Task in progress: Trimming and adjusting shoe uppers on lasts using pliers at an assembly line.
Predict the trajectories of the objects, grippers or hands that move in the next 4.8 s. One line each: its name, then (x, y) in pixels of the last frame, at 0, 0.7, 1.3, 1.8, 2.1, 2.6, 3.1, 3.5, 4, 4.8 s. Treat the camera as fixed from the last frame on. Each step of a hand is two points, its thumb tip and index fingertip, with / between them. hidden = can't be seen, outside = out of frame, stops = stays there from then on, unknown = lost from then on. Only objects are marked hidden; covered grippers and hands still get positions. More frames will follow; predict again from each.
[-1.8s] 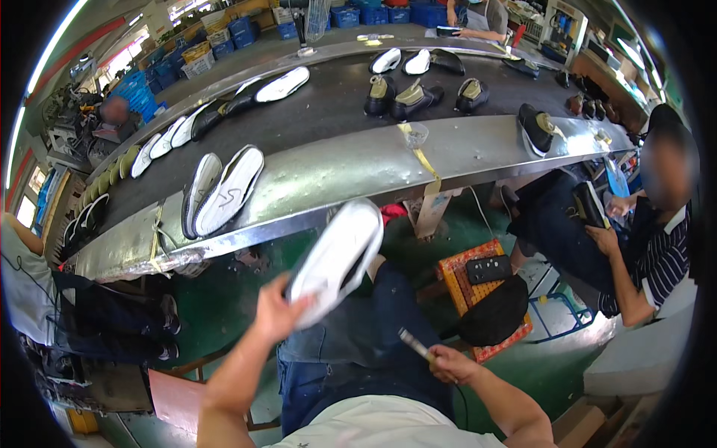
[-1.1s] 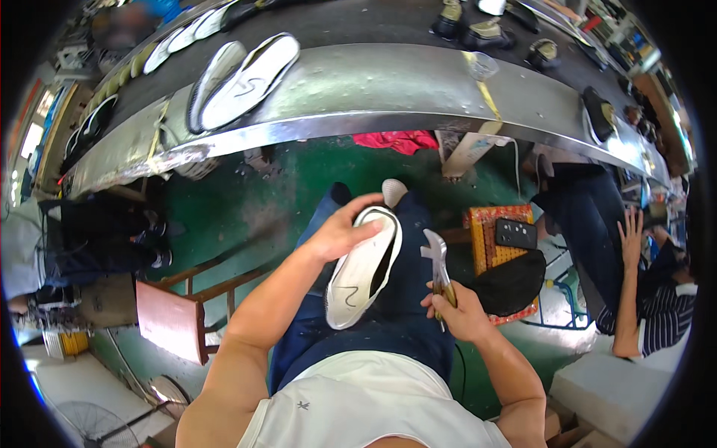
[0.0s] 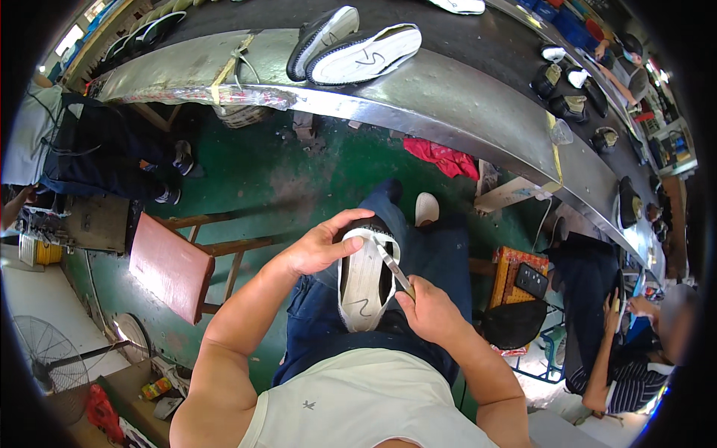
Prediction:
black shoe on last with white insole: (366, 276) (370, 266) (422, 283) (438, 292) (427, 285) (433, 284) (437, 285) (431, 287) (434, 285) (426, 287)
metal lasting pliers: (398, 272) (415, 242) (438, 319) (448, 308) (436, 306) (450, 287) (463, 282) (456, 282) (437, 305) (456, 310)
left hand: (361, 241)/(372, 216) (363, 255)/(366, 225) (400, 286)/(417, 274) (420, 312)/(420, 274) (406, 261)/(408, 268) (419, 273)/(422, 258) (429, 293)/(444, 270) (411, 290)/(404, 272) (405, 316)/(410, 273) (424, 255)/(430, 258)
right hand: (397, 295)/(409, 280) (403, 274)/(413, 274) (433, 303)/(432, 290) (459, 330)/(461, 312) (439, 330)/(443, 317) (450, 308)/(459, 294) (463, 290)/(464, 287) (455, 300)/(454, 300) (437, 324)/(437, 322) (456, 335)/(455, 322)

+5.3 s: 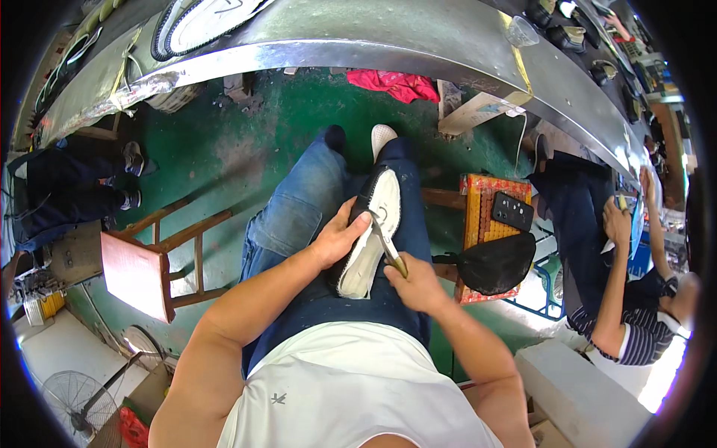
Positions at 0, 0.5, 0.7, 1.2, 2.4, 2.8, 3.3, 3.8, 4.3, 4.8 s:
black shoe on last with white insole: (370, 233) (372, 233) (372, 232) (371, 234) (379, 235) (373, 231) (416, 7) outside outside outside
metal lasting pliers: (388, 245) (423, 248) (434, 215) (424, 240) (405, 270) (408, 246) (418, 238) (427, 218) (415, 234) (379, 255)
black shoe on last with white insole: (215, 21) (215, 21) (215, 21) (215, 21) (215, 21) (215, 21) (215, 21) (241, 20) (268, 20) (332, 248)
left hand: (368, 214)/(356, 198) (386, 218)/(371, 201) (387, 218)/(368, 200) (388, 226)/(366, 205) (365, 269)/(347, 221) (361, 266)/(344, 218) (380, 38)/(371, 15) outside outside (337, 230)/(325, 180)
right hand: (386, 270)/(393, 265) (436, 274)/(426, 270) (431, 240)/(427, 245) (424, 260)/(431, 267) (410, 298)/(413, 309) (413, 262)/(410, 274) (427, 243)/(410, 254) (440, 221)/(417, 236) (423, 241)/(407, 251) (380, 297)/(376, 285)

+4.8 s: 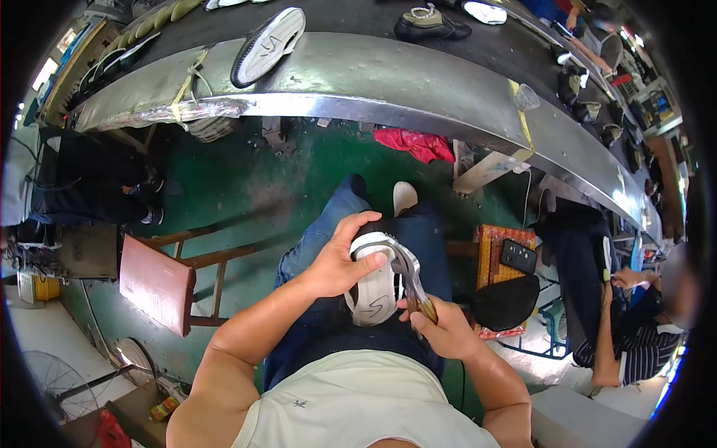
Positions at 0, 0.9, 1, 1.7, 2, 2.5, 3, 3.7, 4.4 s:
metal lasting pliers: (412, 282) (400, 267) (402, 269) (417, 279) (431, 303) (421, 296) (425, 278) (431, 260) (441, 282)
black shoe on last with white insole: (373, 274) (370, 269) (371, 271) (386, 271) (409, 278) (410, 275) (406, 268) (410, 268) (411, 260)
left hand: (379, 259)/(372, 218) (364, 243)/(369, 213) (366, 242)/(369, 212) (363, 275)/(354, 242) (384, 295)/(389, 243) (390, 301)/(384, 262) (389, 264)/(386, 249) (396, 282)/(410, 257) (379, 295)/(384, 240)
right hand: (412, 317)/(408, 309) (406, 289)/(413, 276) (410, 290)/(416, 278) (399, 290)/(408, 287) (419, 299)/(420, 291) (438, 318)/(441, 298) (435, 301)/(441, 273) (435, 275)/(442, 274) (438, 301)/(437, 303)

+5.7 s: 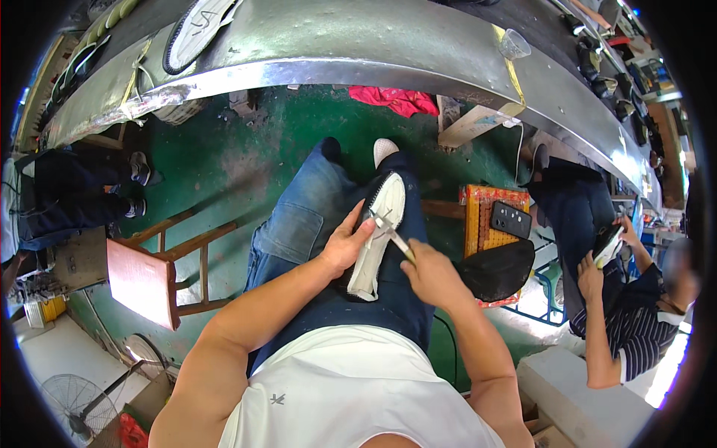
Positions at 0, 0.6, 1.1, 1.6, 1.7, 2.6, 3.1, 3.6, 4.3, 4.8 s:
metal lasting pliers: (398, 241) (417, 224) (411, 253) (398, 282) (403, 284) (426, 271) stops
black shoe on last with white insole: (376, 235) (380, 235) (373, 239) (383, 240) (382, 241) (368, 235) (374, 247) (380, 256) (382, 259) outside
left hand: (373, 220)/(364, 202) (376, 230)/(382, 201) (379, 233)/(362, 204) (370, 266)/(360, 224) (368, 271)/(358, 228) (340, 198)/(386, 215) (344, 212)/(390, 225) (365, 228)/(391, 230) (374, 231)/(394, 235) (194, 35)/(156, 22)
right hand: (400, 263)/(405, 255) (416, 233)/(412, 248) (414, 274)/(420, 279) (410, 297)/(415, 306) (413, 296)/(417, 311) (380, 298)/(407, 250) (376, 295)/(383, 281) (370, 283)/(376, 247) (376, 296)/(377, 249) (480, 14)/outside

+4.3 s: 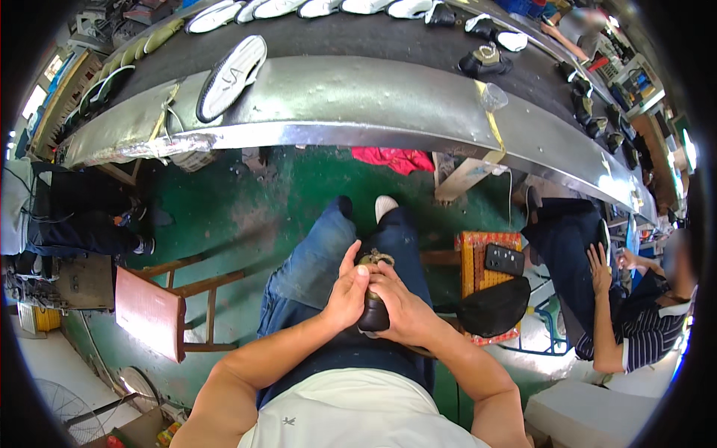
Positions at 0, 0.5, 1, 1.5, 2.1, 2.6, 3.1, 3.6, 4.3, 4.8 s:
metal lasting pliers: (421, 312) (421, 312) (421, 312) (421, 312) (421, 312) (421, 312) (421, 312) (388, 328) (350, 292) (337, 270)
black shoe on last with white insole: (374, 295) (451, 47) (473, 58) stops
black shoe on last with white insole: (231, 78) (231, 78) (335, 81) (384, 91) (390, 79) (371, 88) (362, 260) (357, 289) (290, 295) (288, 294)
pair of black shoes on lasts with white insoles: (344, 6) (344, 6) (344, 6) (344, 6) (376, 4) (244, 65) (224, 84) stops
left hand: (365, 270)/(384, 274) (213, 93)/(182, 76) (306, 90)/(303, 69) (338, 17)/(325, 13) (369, 11)/(345, 15) (212, 83)/(204, 91) (341, 301)/(327, 249) (403, 267)/(398, 247) (279, 267)/(279, 231) (275, 260)/(276, 234)
right hand: (370, 329)/(368, 283) (442, 72)/(477, 31) (454, 62)/(468, 48) (424, 100)/(427, 68) (421, 95)/(419, 69) (417, 74)/(418, 66) (387, 240)/(391, 224) (397, 351)/(407, 319) (343, 330)/(335, 319) (323, 296)/(328, 282)

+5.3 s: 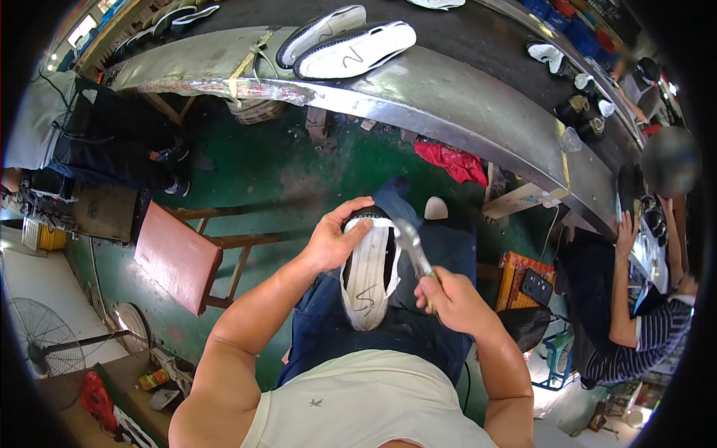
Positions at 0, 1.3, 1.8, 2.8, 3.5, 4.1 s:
metal lasting pliers: (417, 258) (434, 310) (420, 301) (437, 279) (439, 309) (440, 312)
black shoe on last with white insole: (369, 271) (434, 291) (425, 284) (434, 283) (439, 283) (426, 282)
left hand: (371, 226)/(374, 206) (416, 309)/(428, 276) (412, 260)/(410, 260) (419, 294)/(420, 267) (405, 312)/(414, 265) (434, 247)/(436, 255)
right hand: (421, 279)/(416, 287) (458, 331)/(462, 317) (443, 321)/(447, 310) (460, 290)/(463, 290) (453, 320)/(447, 322) (464, 332)/(464, 322)

